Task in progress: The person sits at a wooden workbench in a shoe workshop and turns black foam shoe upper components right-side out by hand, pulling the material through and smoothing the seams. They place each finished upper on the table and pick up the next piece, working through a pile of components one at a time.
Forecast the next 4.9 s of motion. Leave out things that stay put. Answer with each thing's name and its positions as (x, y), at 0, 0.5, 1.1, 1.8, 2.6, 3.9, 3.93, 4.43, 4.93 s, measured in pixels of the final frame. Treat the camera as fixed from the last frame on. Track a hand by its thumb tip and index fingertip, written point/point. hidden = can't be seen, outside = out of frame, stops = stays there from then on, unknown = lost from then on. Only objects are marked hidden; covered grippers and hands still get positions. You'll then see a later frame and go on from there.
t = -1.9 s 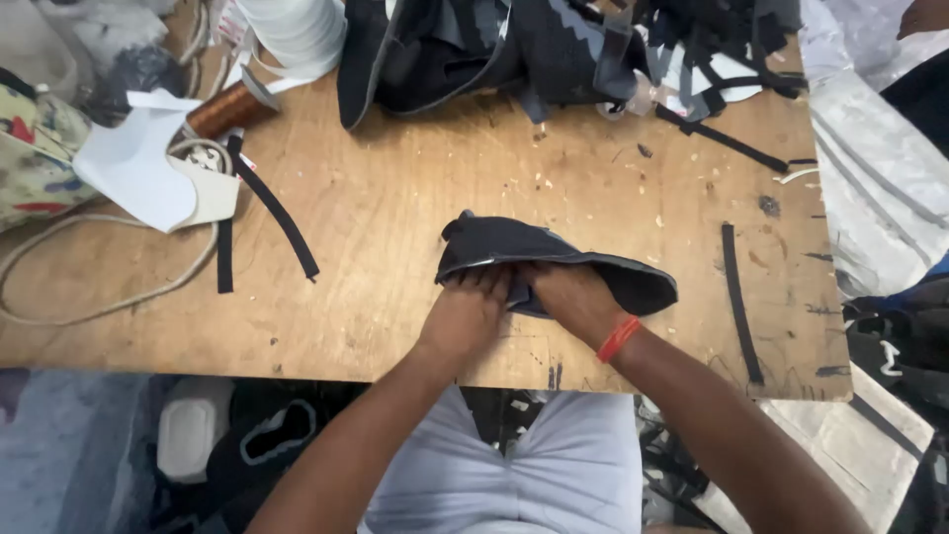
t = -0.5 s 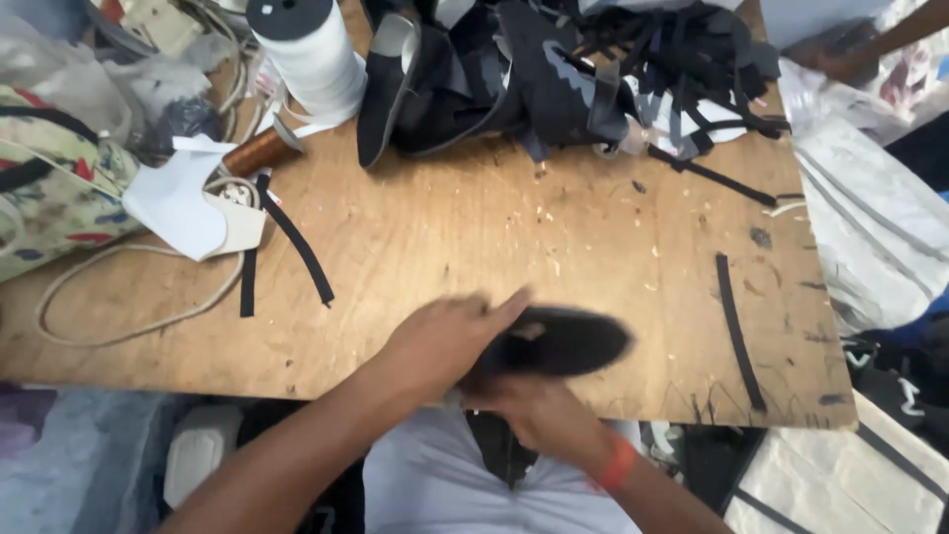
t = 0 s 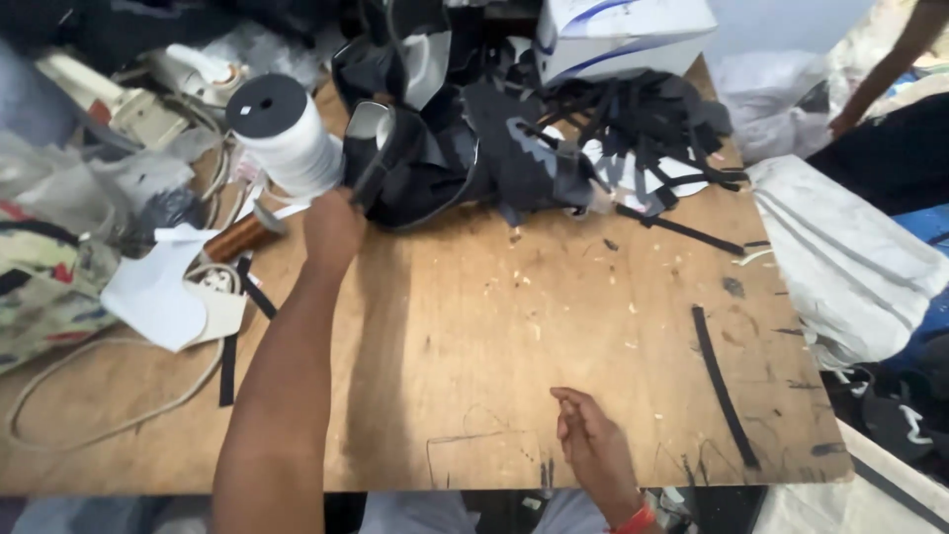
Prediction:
black shoe upper with grey trim: (383, 156) (470, 469) outside outside (449, 376) (483, 355) (484, 351) (470, 367) (459, 345)
left hand: (361, 210)/(353, 203) (428, 501)/(421, 506) (429, 365)/(442, 294) (437, 397)/(455, 297) (492, 392)/(492, 352) (511, 397)/(500, 357) (513, 401)/(501, 360) (511, 402)/(500, 369) (513, 401)/(499, 374)
right hand: (568, 405)/(555, 393) (523, 424)/(522, 366) (595, 478)/(539, 453) (579, 480)/(540, 458) (481, 444)/(470, 426) (529, 361)/(526, 349) (527, 354)/(526, 347) (517, 392)/(521, 359) (498, 363)/(495, 355)

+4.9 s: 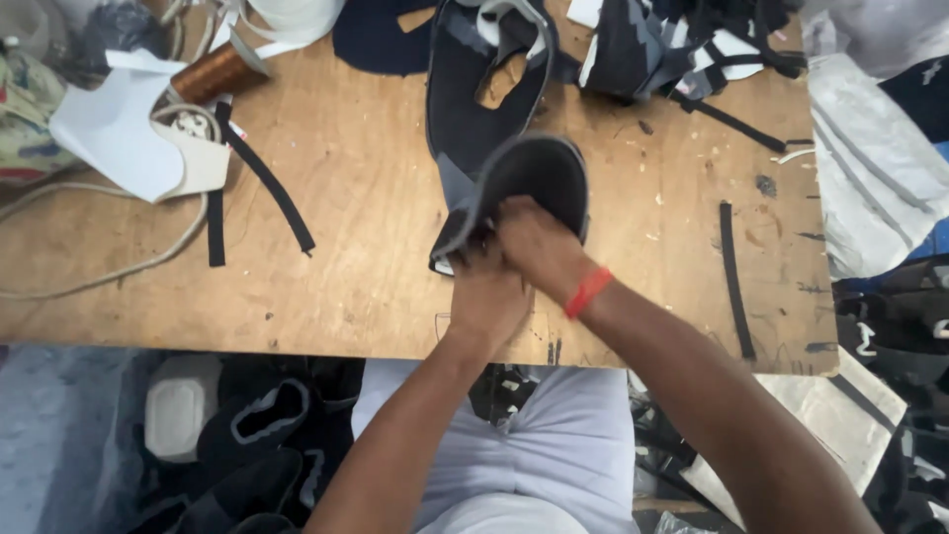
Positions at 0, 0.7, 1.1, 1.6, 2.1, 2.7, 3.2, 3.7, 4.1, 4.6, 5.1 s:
black shoe upper with grey trim: (512, 196) (524, 191) (507, 235) (521, 219) (497, 196) (497, 223) (517, 223) (537, 223) (517, 212) (430, 223) (425, 227)
left hand: (531, 274)/(518, 247) (524, 277)/(526, 257) (488, 326)/(491, 308) (506, 303)/(516, 292) (479, 247)/(480, 235) (491, 313)/(502, 268) unknown
right hand: (518, 235)/(515, 227) (513, 245)/(504, 242) (524, 238)/(500, 231) (517, 259)/(512, 248) (542, 283)/(523, 237) (528, 267)/(515, 244) unknown

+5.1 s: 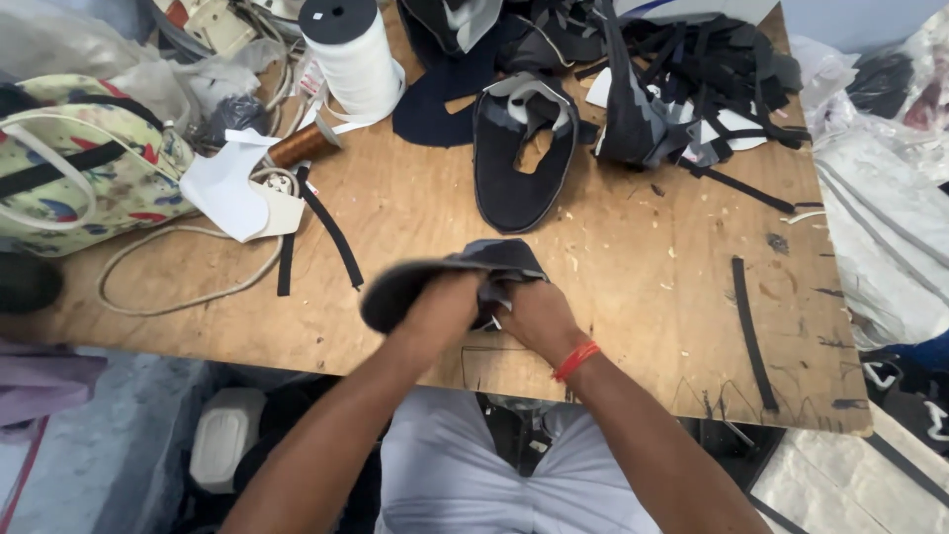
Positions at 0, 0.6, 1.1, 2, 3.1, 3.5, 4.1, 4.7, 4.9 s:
black shoe upper with grey trim: (452, 279) (464, 289) (476, 277) (480, 272) (461, 287) (466, 292) (519, 286) (526, 288) (533, 293)
left hand: (467, 290)/(483, 276) (490, 294)/(497, 274) (499, 299)/(510, 285) (499, 271)/(505, 248) (467, 309)/(472, 271) (485, 362)/(485, 334) (516, 312)/(505, 284) (483, 304)/(479, 281) (488, 294)/(493, 282)
right hand: (495, 306)/(497, 290) (520, 305)/(519, 294) (529, 296)/(525, 285) (518, 312)/(517, 305) (480, 341)/(485, 302) (476, 331)/(463, 313) (514, 381)/(507, 378) (513, 303)/(488, 275) (484, 313)/(490, 273)

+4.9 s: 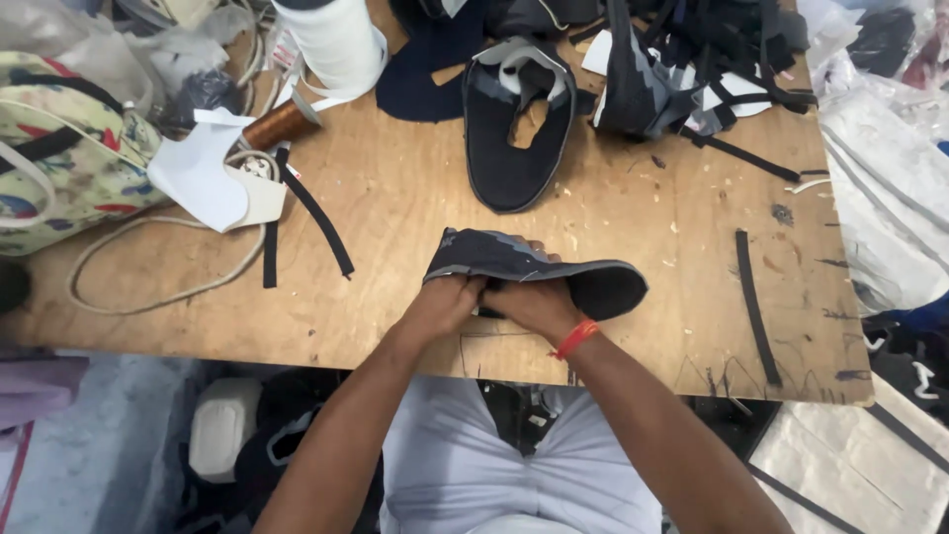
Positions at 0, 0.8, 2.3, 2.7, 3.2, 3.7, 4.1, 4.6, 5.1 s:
black shoe upper with grey trim: (531, 270) (531, 269) (540, 266) (522, 288) hidden hidden hidden hidden hidden
black shoe upper with grey trim: (517, 126) (517, 126) (517, 126) (517, 126) (517, 126) (435, 149) (549, 347) (527, 344) (485, 253)
left hand: (483, 274)/(488, 259) (487, 298)/(487, 270) (520, 361)/(509, 296) (513, 406)/(505, 395) (404, 394)/(378, 392) (409, 218)/(385, 179) (530, 430)/(542, 377) (476, 181)/(472, 128) (505, 302)/(511, 257)
right hand: (481, 294)/(484, 252) (506, 268)/(496, 250) (524, 281)/(514, 258) (491, 333)/(474, 308) (559, 183)/(565, 191) (472, 285)/(477, 250) (587, 341)/(580, 284) (585, 329)/(561, 306) (551, 318)/(561, 328)

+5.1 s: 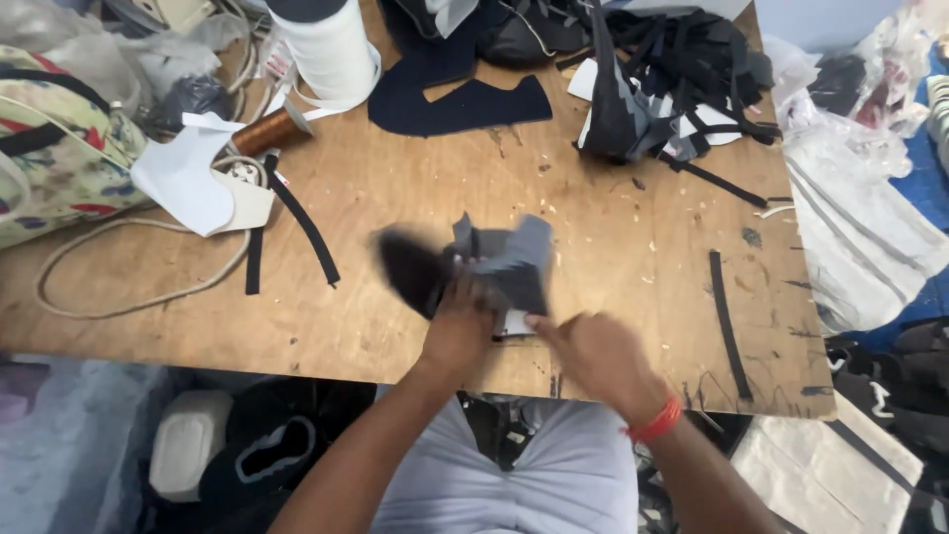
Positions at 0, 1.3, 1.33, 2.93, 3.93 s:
black shoe upper with grey trim: (474, 274) (529, 253) (531, 250) (529, 285) (514, 256)
left hand: (494, 322)/(502, 278) (540, 315)/(530, 282) (538, 314)/(530, 281) (545, 296)/(545, 270) (495, 269)/(500, 262)
right hand: (540, 338)/(549, 348) (522, 273)/(534, 271) (527, 270)/(537, 271) (536, 285)/(518, 286) (551, 334)/(523, 292)

